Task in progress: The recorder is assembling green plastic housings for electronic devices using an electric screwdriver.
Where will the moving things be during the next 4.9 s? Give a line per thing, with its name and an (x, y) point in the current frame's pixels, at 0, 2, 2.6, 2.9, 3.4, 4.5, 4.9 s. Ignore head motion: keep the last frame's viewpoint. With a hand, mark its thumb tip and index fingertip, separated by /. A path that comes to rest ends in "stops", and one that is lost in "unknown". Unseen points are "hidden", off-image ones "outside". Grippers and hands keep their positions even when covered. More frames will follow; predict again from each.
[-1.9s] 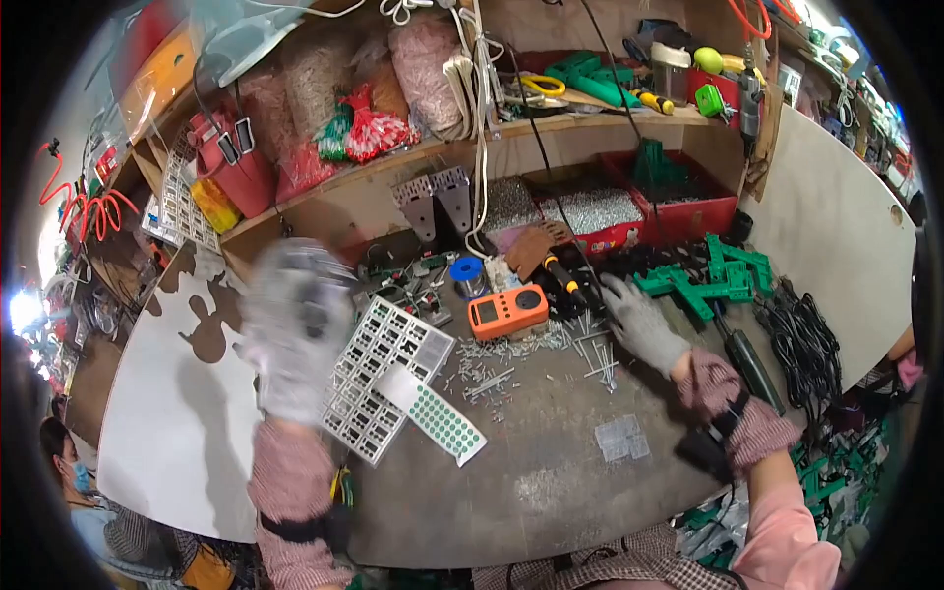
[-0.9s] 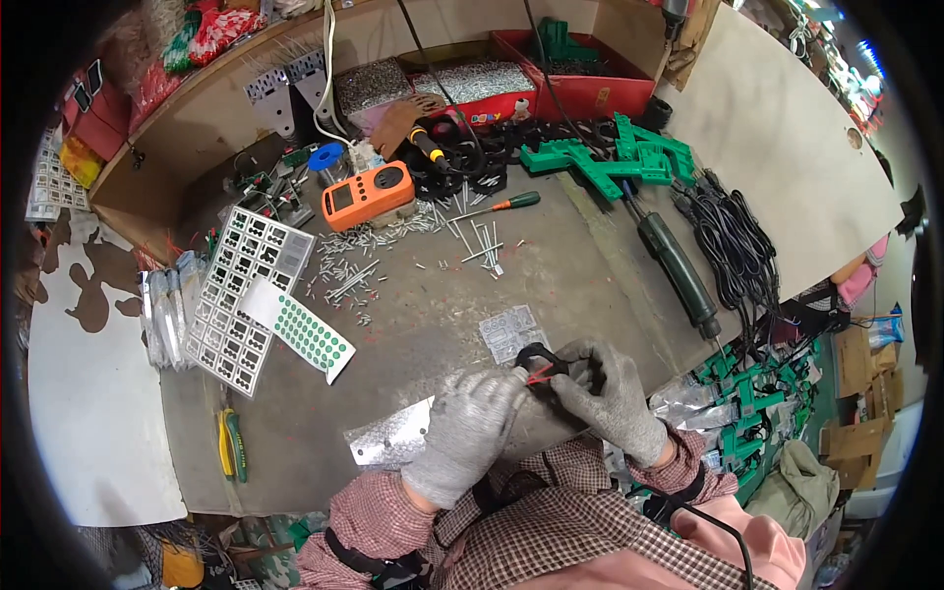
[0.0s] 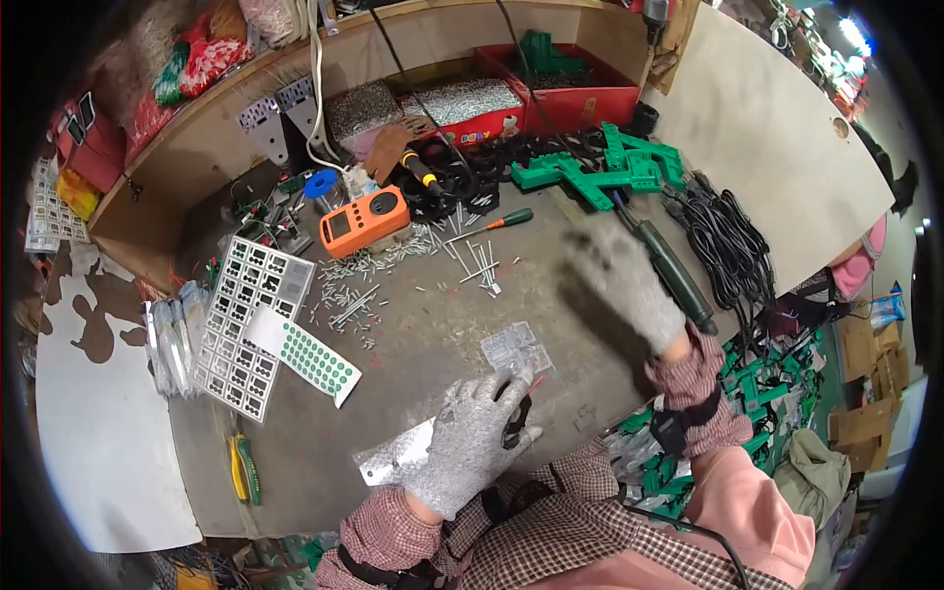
bubble-wrapped metal heating plate: (417, 448) (421, 462) (421, 462) (398, 465) (365, 468) (364, 466) (357, 471)
black plastic ring: (515, 413) (464, 442) (464, 442) (464, 442) (441, 448) stops
green plastic housing: (568, 176) (520, 403) (519, 407) (505, 406) (499, 388) (478, 408) (467, 412)
dark green electric screwdriver: (674, 274) (674, 274) (674, 274) (674, 274) (674, 274) (701, 240) (601, 337)
long silver screw: hidden (522, 347) (498, 370) (485, 381) (463, 400) hidden hidden
left hand: (539, 432)/(527, 367) (530, 355)/(531, 332) (520, 407)/(548, 365) (498, 421)/(494, 364) (459, 459)/(436, 404) (466, 461)/(437, 415) (462, 466)/(431, 415)
right hand: (569, 265)/(568, 237) (567, 396)/(541, 378) (552, 410)/(539, 402) (541, 423)/(520, 403) (530, 418)/(525, 380) (701, 248)/(692, 224) (646, 299)/(625, 290)

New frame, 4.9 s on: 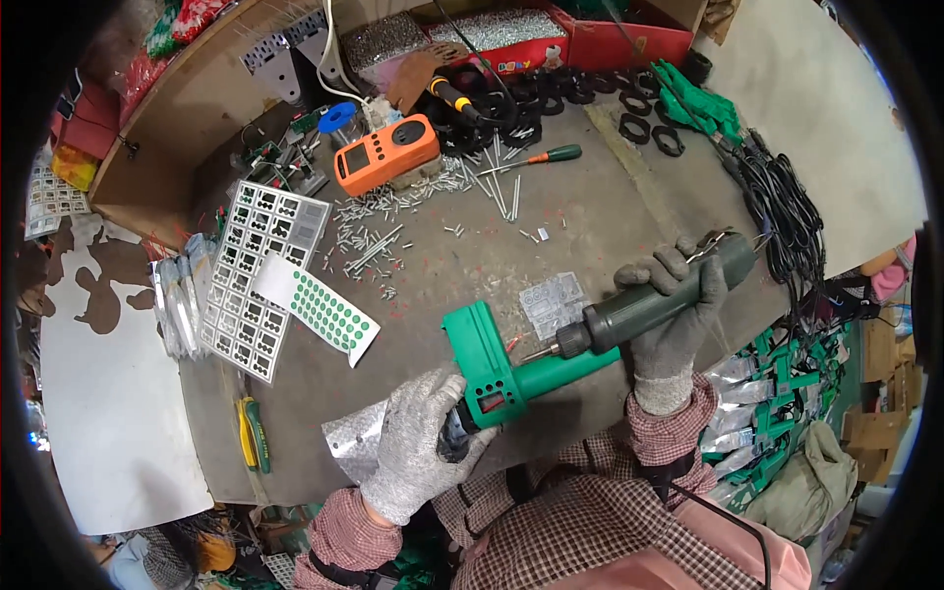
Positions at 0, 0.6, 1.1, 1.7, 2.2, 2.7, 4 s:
bubble-wrapped metal heating plate: (372, 438) (377, 444) (375, 438) (374, 436) (354, 438) (406, 410) (356, 421)
black plastic ring: (463, 419) (470, 428) (469, 417) hidden hidden (477, 396) hidden
green plastic housing: (497, 373) (501, 383) (502, 371) (493, 365) (479, 365) (518, 389) (510, 415)
dark green electric screwdriver: (656, 299) (643, 299) (644, 291) (655, 325) (679, 281) (672, 182) (704, 214)
left hand: (489, 437)/(458, 380) (491, 440)/(463, 383) (484, 437)/(463, 381) (449, 445)/(465, 416) (423, 436)/(418, 395) (322, 166)/(297, 161) (510, 439)/(500, 412)
right hand: (710, 260)/(687, 248) (714, 258)/(677, 246) (717, 246)/(684, 233) (726, 297)/(694, 285) (726, 229)/(681, 209) (672, 209)/(674, 168) (560, 445)/(529, 405)

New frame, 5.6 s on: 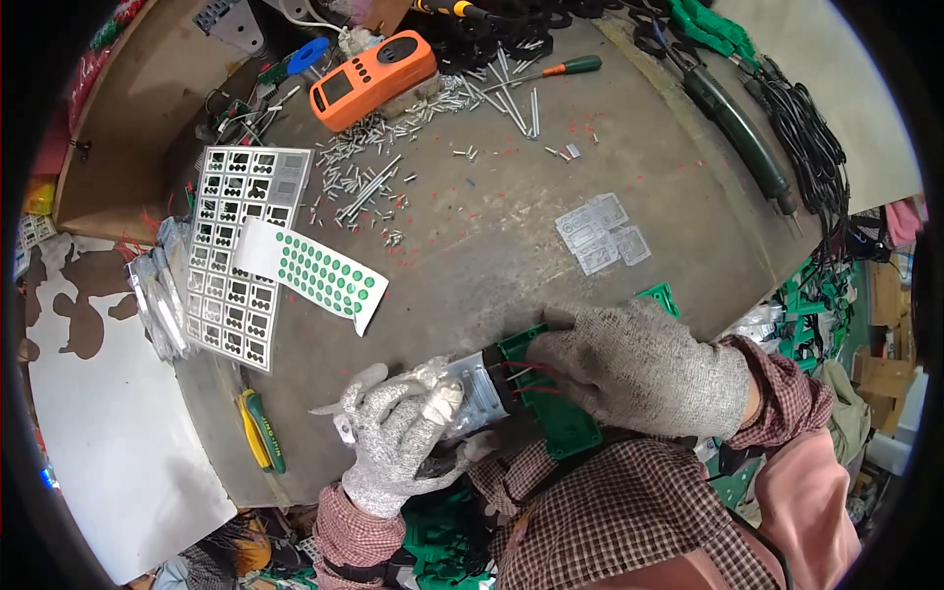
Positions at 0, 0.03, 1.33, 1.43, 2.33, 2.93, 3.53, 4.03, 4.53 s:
bubble-wrapped metal heating plate: (420, 406) (420, 406) (420, 407) (421, 407) (417, 402) (415, 402) (419, 403) (416, 404) (390, 399)
black plastic ring: (500, 379) (500, 379) (502, 383) (501, 382) hidden hidden (507, 370) (502, 375) (464, 366)
green plastic housing: (558, 395) (557, 395) (557, 398) (558, 400) (585, 359) (587, 355) (571, 370) (571, 366) (528, 343)
small green circuit board: hidden hidden hidden hidden hidden (562, 376) (563, 383) (563, 386) (561, 398)
left hand: (481, 434)/(452, 379) (479, 435)/(449, 378) (471, 433)/(451, 372) (473, 434)/(452, 369) (534, 377)/(516, 282) (545, 381)/(520, 302) (551, 466)/(554, 447) (555, 477)/(558, 456) (529, 443)/(519, 427)
right hand: (559, 381)/(532, 354) (558, 382)/(530, 355) (557, 383)/(540, 360) (545, 383)/(523, 355) (603, 381)/(585, 311) (562, 358)/(553, 314) (569, 381)/(551, 326) (568, 395)/(549, 329) (633, 228)/(615, 206)

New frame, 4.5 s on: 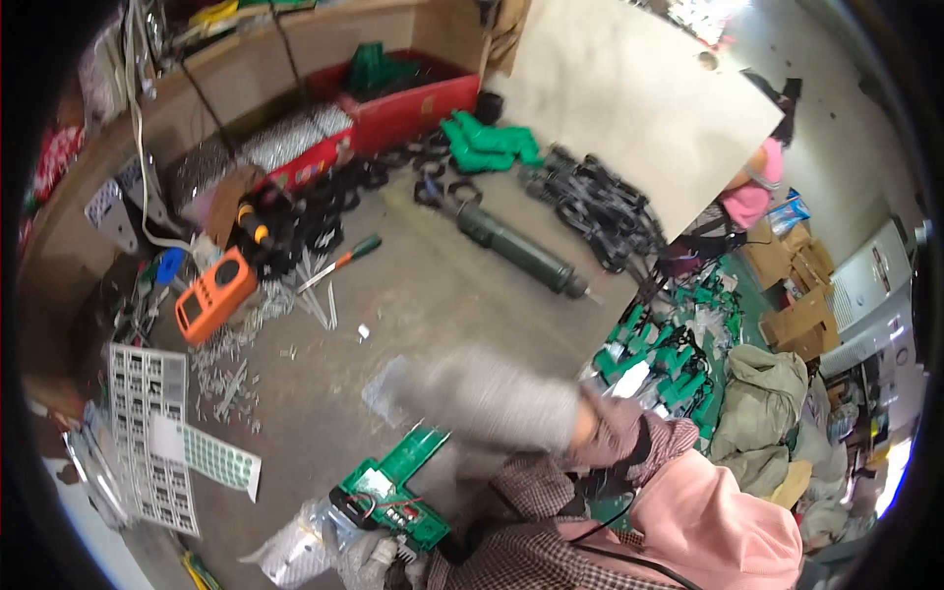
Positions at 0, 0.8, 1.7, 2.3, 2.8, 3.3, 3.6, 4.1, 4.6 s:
bubble-wrapped metal heating plate: (302, 543) (300, 547) (301, 560) (340, 534) stops
black plastic ring: (348, 507) (369, 498) hidden hidden hidden (354, 508) stops
green plastic housing: (391, 479) (412, 467) (400, 474) (402, 505) stops
black power cord: hidden (501, 206) (460, 267) (389, 316) (391, 313) (399, 307) (403, 309) stops
left hand: (416, 554)/(399, 544) (385, 525)/(340, 480) (379, 531)/(389, 500) (324, 477)/(270, 437) (331, 483)/(264, 441) (315, 547)/(292, 508) (346, 509)/(326, 492) (334, 490)/(320, 500) (337, 488)/(339, 496)
right hand: (439, 373)/(422, 359) (486, 176)/(485, 193) (466, 407)/(451, 374) (359, 481)/(351, 468) (349, 481)/(349, 462) (354, 487)/(344, 478) (353, 489)/(351, 480) (355, 490)/(350, 481) (352, 483)/(345, 475)

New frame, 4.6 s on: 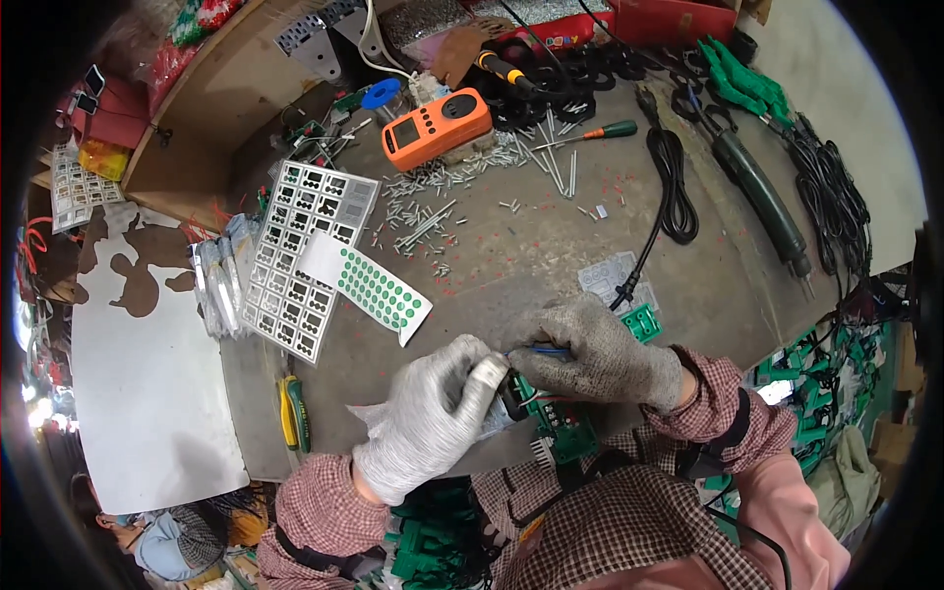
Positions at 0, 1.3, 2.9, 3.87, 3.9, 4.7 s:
green plastic housing: (562, 410) (562, 410) (556, 374) (549, 369) stops
dark green electric screwdriver: (761, 199) (761, 199) (799, 176) (741, 381) (739, 380) (715, 414)
left hand: (501, 364)/(494, 373) (522, 416)/(523, 399) (523, 428)/(548, 374) (536, 427)/(551, 360) (537, 427)/(551, 360) (540, 435)/(554, 364)
right hand: (520, 364)/(514, 353) (567, 350)/(538, 316) (815, 187)/(782, 155) (806, 436)/(690, 347) (803, 441)/(689, 352) (671, 418)/(525, 312)

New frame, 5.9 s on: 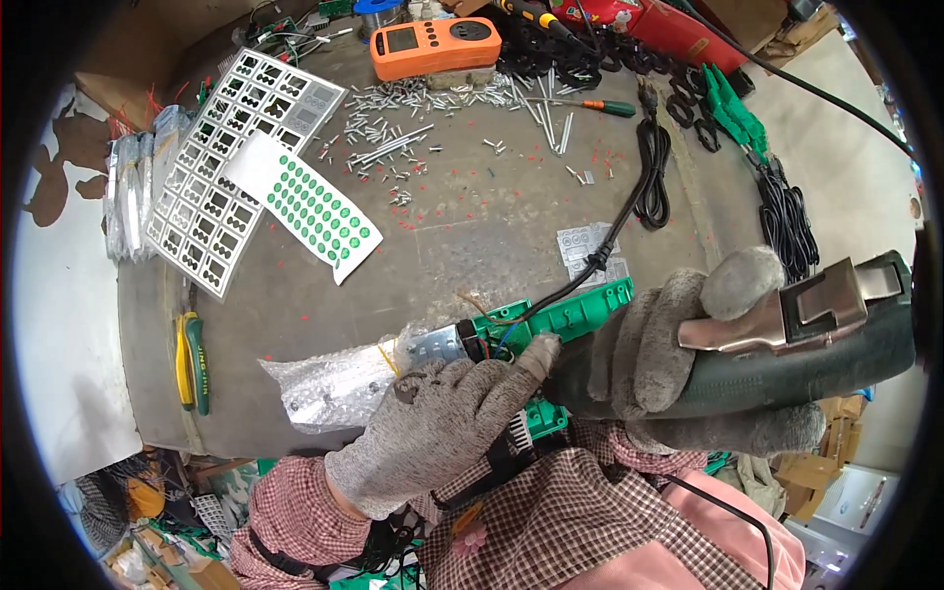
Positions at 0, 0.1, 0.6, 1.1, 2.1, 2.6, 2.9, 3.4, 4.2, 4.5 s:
dark green electric screwdriver: (737, 361) (744, 351) (745, 351) (759, 396) (717, 315) (787, 334) (785, 338) (782, 335) (761, 368) (756, 371)
left hand: (497, 414)/(541, 334) (494, 415)/(541, 338) (491, 412)/(541, 340) (499, 421)/(548, 348) (513, 384)/(527, 369) (472, 425)/(533, 386) (482, 428)/(544, 380) (476, 432)/(546, 384) (476, 428)/(541, 381) (473, 421)/(543, 379)
right hand: (806, 406)/(738, 328) (803, 376)/(732, 298) (832, 372)/(785, 308) (785, 367)/(696, 291) (732, 322)/(682, 277) (794, 339)/(773, 257) (783, 353)/(765, 261) (790, 351)/(763, 261) (823, 400)/(800, 261) (783, 378)/(713, 245)

